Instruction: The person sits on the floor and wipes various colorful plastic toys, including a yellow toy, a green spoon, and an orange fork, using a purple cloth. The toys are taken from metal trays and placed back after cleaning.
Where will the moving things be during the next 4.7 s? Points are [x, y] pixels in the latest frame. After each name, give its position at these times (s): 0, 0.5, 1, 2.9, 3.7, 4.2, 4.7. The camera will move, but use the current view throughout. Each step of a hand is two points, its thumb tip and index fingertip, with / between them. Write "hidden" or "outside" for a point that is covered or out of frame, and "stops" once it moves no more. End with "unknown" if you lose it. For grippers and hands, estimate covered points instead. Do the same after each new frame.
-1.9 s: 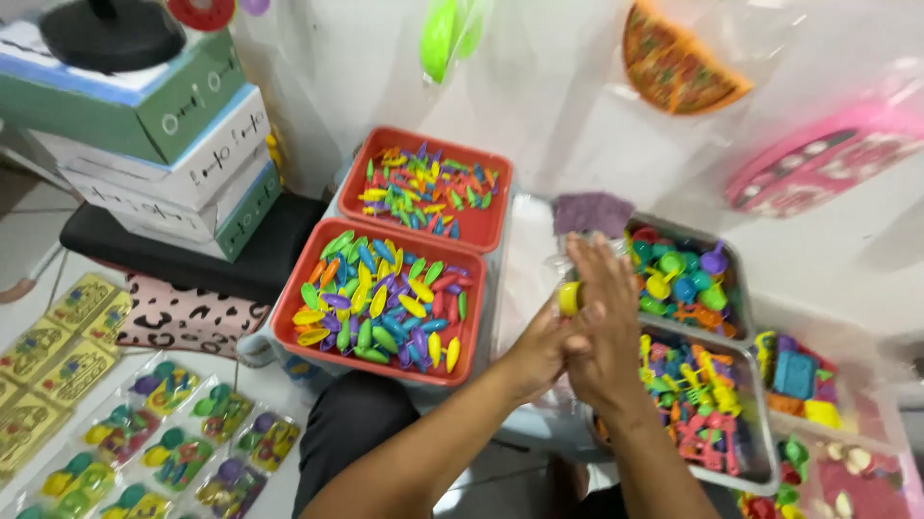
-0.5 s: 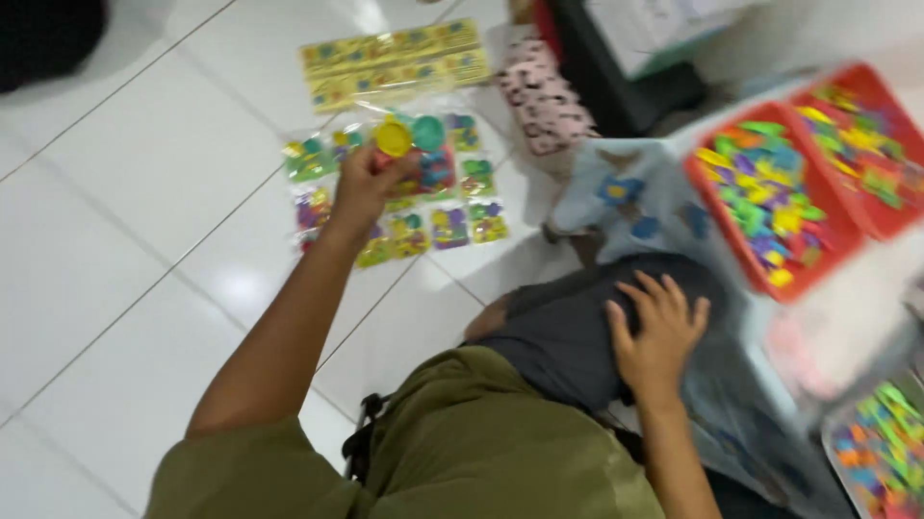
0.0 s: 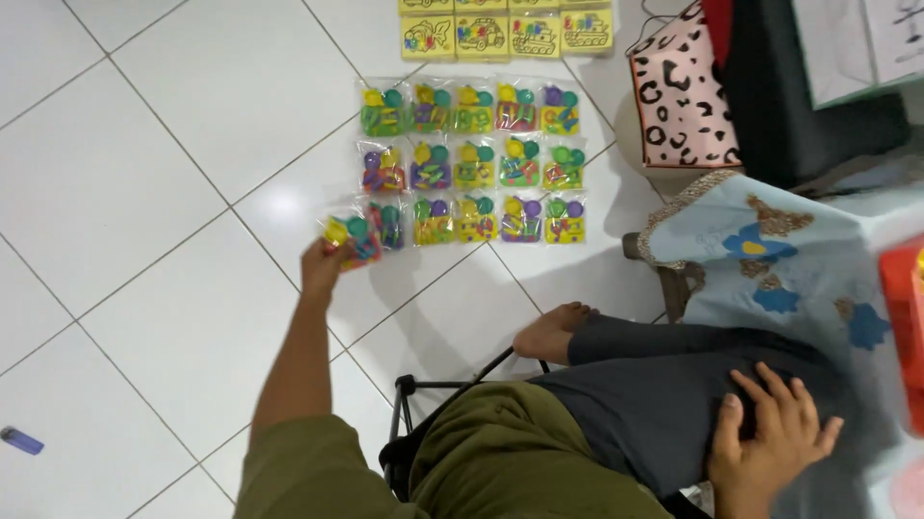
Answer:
clear bag of toy kitchen pieces: [351, 238] [432, 219] [436, 218] hidden hidden hidden hidden
left hand: [353, 246]/[346, 241] [437, 218]/[422, 218] [433, 217]/[403, 211] unknown
right hand: [735, 393]/[739, 376] [734, 383]/[736, 373] [732, 370]/[727, 359] outside outside outside outside

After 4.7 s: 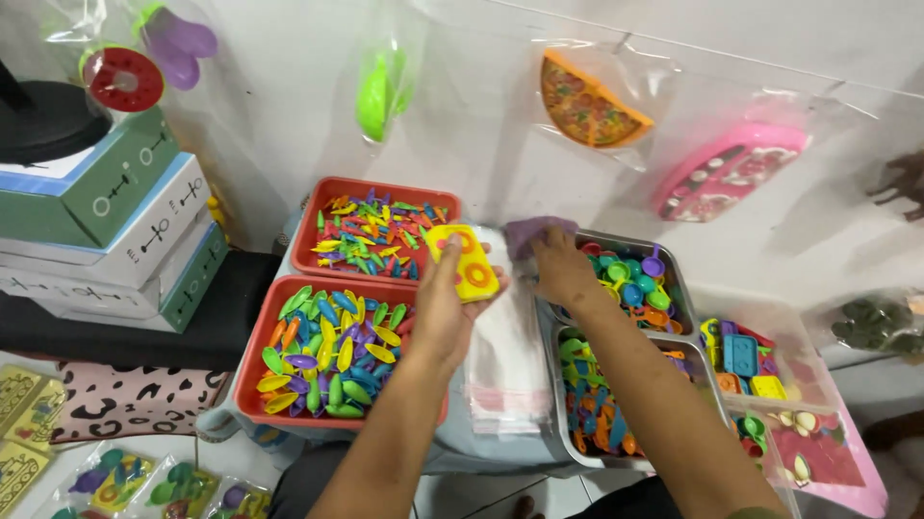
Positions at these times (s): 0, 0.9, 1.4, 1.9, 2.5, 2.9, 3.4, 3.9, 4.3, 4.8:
yellow toy stove: [463, 262] [520, 303] [527, 298] [519, 300] [549, 355] [552, 330] [557, 325] [548, 304] [511, 284] [524, 296]
purple cloth: [536, 235] [575, 328] [572, 336] [585, 330] [568, 283] [572, 275] [562, 279] [562, 299] [537, 304] [553, 300]
left hand: [451, 237]/[464, 237] [541, 288]/[530, 263] [568, 320]/[550, 271] [539, 294]/[537, 267] [534, 282]/[573, 345] [533, 280]/[573, 339] [573, 290]/[588, 306] [535, 284]/[568, 261] [476, 268]/[519, 240] [488, 271]/[536, 244]
right hand: [538, 276]/[533, 243] [590, 315]/[588, 305] [577, 326]/[587, 312] [625, 298]/[629, 299] [558, 333]/[549, 313] [567, 329]/[559, 310] [577, 314]/[570, 304] [557, 326]/[553, 320] [541, 348]/[534, 334] [562, 334]/[557, 329]

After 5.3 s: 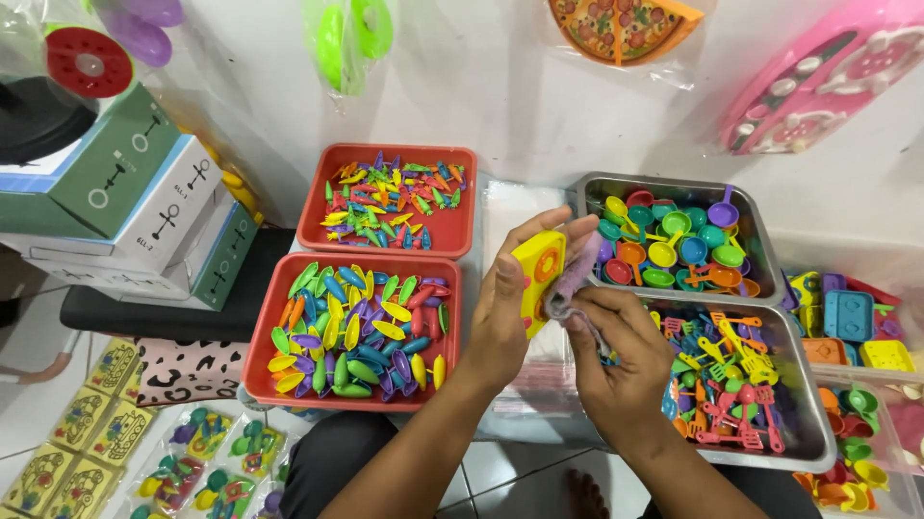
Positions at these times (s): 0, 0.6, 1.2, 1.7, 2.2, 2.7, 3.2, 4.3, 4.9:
yellow toy stove: [539, 277] [572, 301] [544, 275] [526, 259] [508, 259] [547, 344] [535, 289] [545, 265] [504, 267]
purple cloth: [576, 275] [613, 278] [597, 268] [569, 266] [559, 273] [579, 251] [569, 261] [575, 288] [542, 302]
left hand: [508, 261]/[568, 217] [546, 270]/[607, 242] [561, 269]/[591, 328] [470, 235]/[557, 224] [462, 225]/[521, 204] [549, 256]/[598, 308] [510, 229]/[572, 236] [523, 255]/[577, 230] [448, 242]/[515, 210]
right hand: [573, 313]/[565, 302] [606, 295]/[602, 275] [583, 296]/[584, 271] [529, 333]/[525, 309] [543, 332]/[543, 309] [567, 315]/[561, 294] [561, 313]/[550, 297] [562, 304]/[566, 288] [534, 333]/[528, 332]

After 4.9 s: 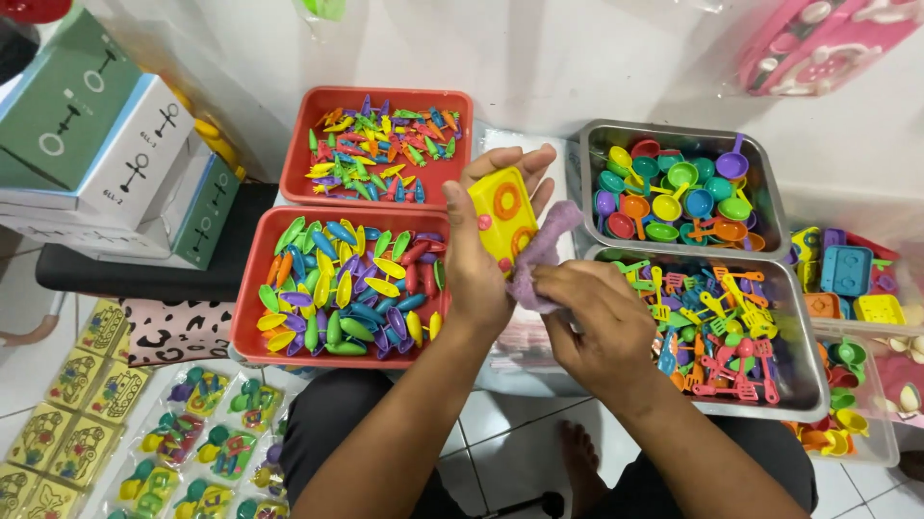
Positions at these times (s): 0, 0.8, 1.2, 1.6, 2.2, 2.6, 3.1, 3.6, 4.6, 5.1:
yellow toy stove: [504, 218] [557, 231] [555, 229] [553, 226] [565, 283] [525, 227] [521, 230] [542, 257] [570, 272] [559, 287]
purple cloth: [543, 255] [575, 267] [579, 283] [587, 239] [594, 249] [561, 263] [581, 266] [591, 275] [600, 219] [584, 204]
left hand: [442, 189]/[515, 154] [503, 197]/[593, 181] [574, 223]/[616, 239] [508, 188]/[589, 185] [541, 190]/[610, 192] [481, 176]/[547, 175] [444, 172]/[530, 157] [528, 188]/[597, 169] [556, 209]/[585, 182] [541, 203]/[582, 183]
right hand: [534, 288]/[528, 286] [555, 283]/[552, 289] [591, 260]/[585, 264] [554, 270]/[541, 267] [594, 249]/[584, 241] [526, 290]/[517, 291] [557, 292]/[549, 292] [587, 270]/[584, 267] [611, 241]/[601, 237] [578, 248]/[570, 233]

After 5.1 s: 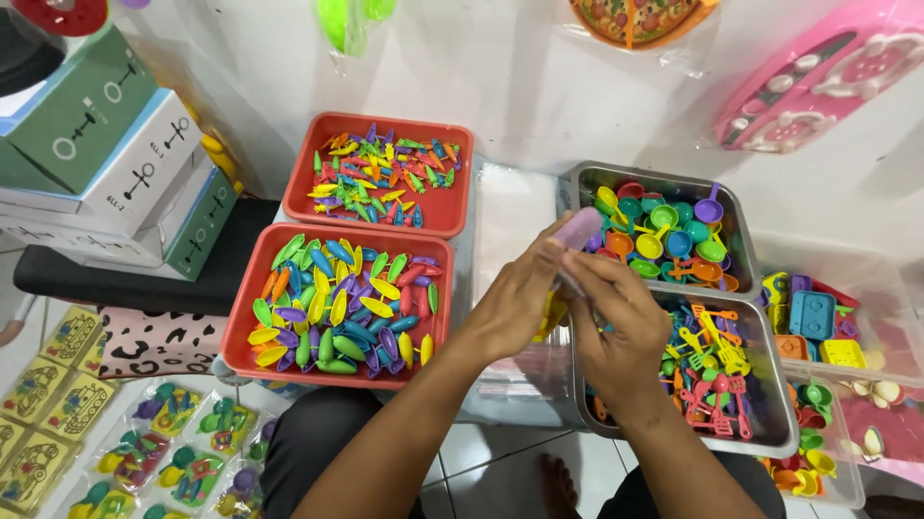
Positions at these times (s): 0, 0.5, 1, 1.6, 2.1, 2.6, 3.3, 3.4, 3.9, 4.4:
yellow toy stove: [550, 313] [525, 277] [568, 286] [576, 260] [578, 255] [583, 255] [591, 276] [589, 268] [593, 245] [587, 273]
purple cloth: [576, 236] [560, 260] [617, 277] [596, 296] [592, 304] [597, 318] [620, 304] [610, 299] [600, 313] [618, 296]
left hand: [538, 233]/[574, 217] [491, 216]/[520, 217] [564, 263]/[582, 246] [560, 249]/[581, 210] [555, 246]/[586, 211] [561, 247]/[593, 213] [584, 258]/[606, 237] [574, 252]/[600, 230] [578, 255]/[598, 217] [576, 250]/[606, 230]
right hand: [569, 278]/[563, 262] [536, 306]/[543, 263] [598, 270]/[610, 254] [576, 274]/[572, 262] [589, 271]/[577, 262] [590, 276]/[568, 271] [616, 263]/[601, 256] [612, 264]/[598, 253] [605, 268]/[592, 252] [618, 261]/[605, 246]

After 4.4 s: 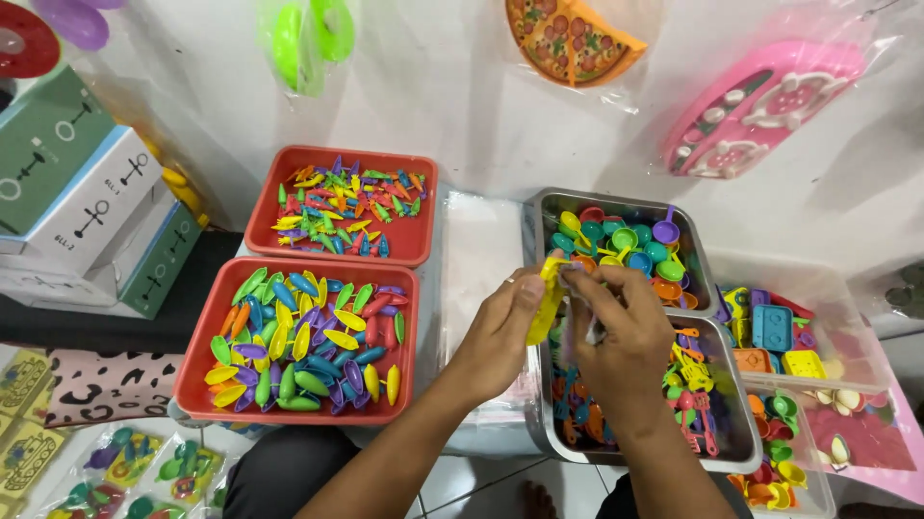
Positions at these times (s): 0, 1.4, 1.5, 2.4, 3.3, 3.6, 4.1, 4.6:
yellow toy stove: [546, 298] [543, 282] [545, 278] [515, 272] [525, 268] [533, 268] [518, 276] [507, 270]
purple cloth: [577, 320] [550, 344] [548, 341] [557, 333] [534, 325] [539, 334] [545, 332] [570, 317]
left hand: [532, 277]/[564, 256] [520, 269]/[556, 273] [517, 267]/[559, 275] [488, 262]/[530, 223] [501, 260]/[538, 238] [510, 264]/[540, 242] [496, 258]/[532, 230] [486, 251]/[514, 232]
right hand: [576, 285]/[562, 271] [542, 309]/[541, 288] [534, 317]/[529, 296] [540, 327]/[527, 312] [524, 318]/[522, 299] [535, 311]/[535, 290] [551, 309]/[552, 292] [581, 293]/[581, 283]

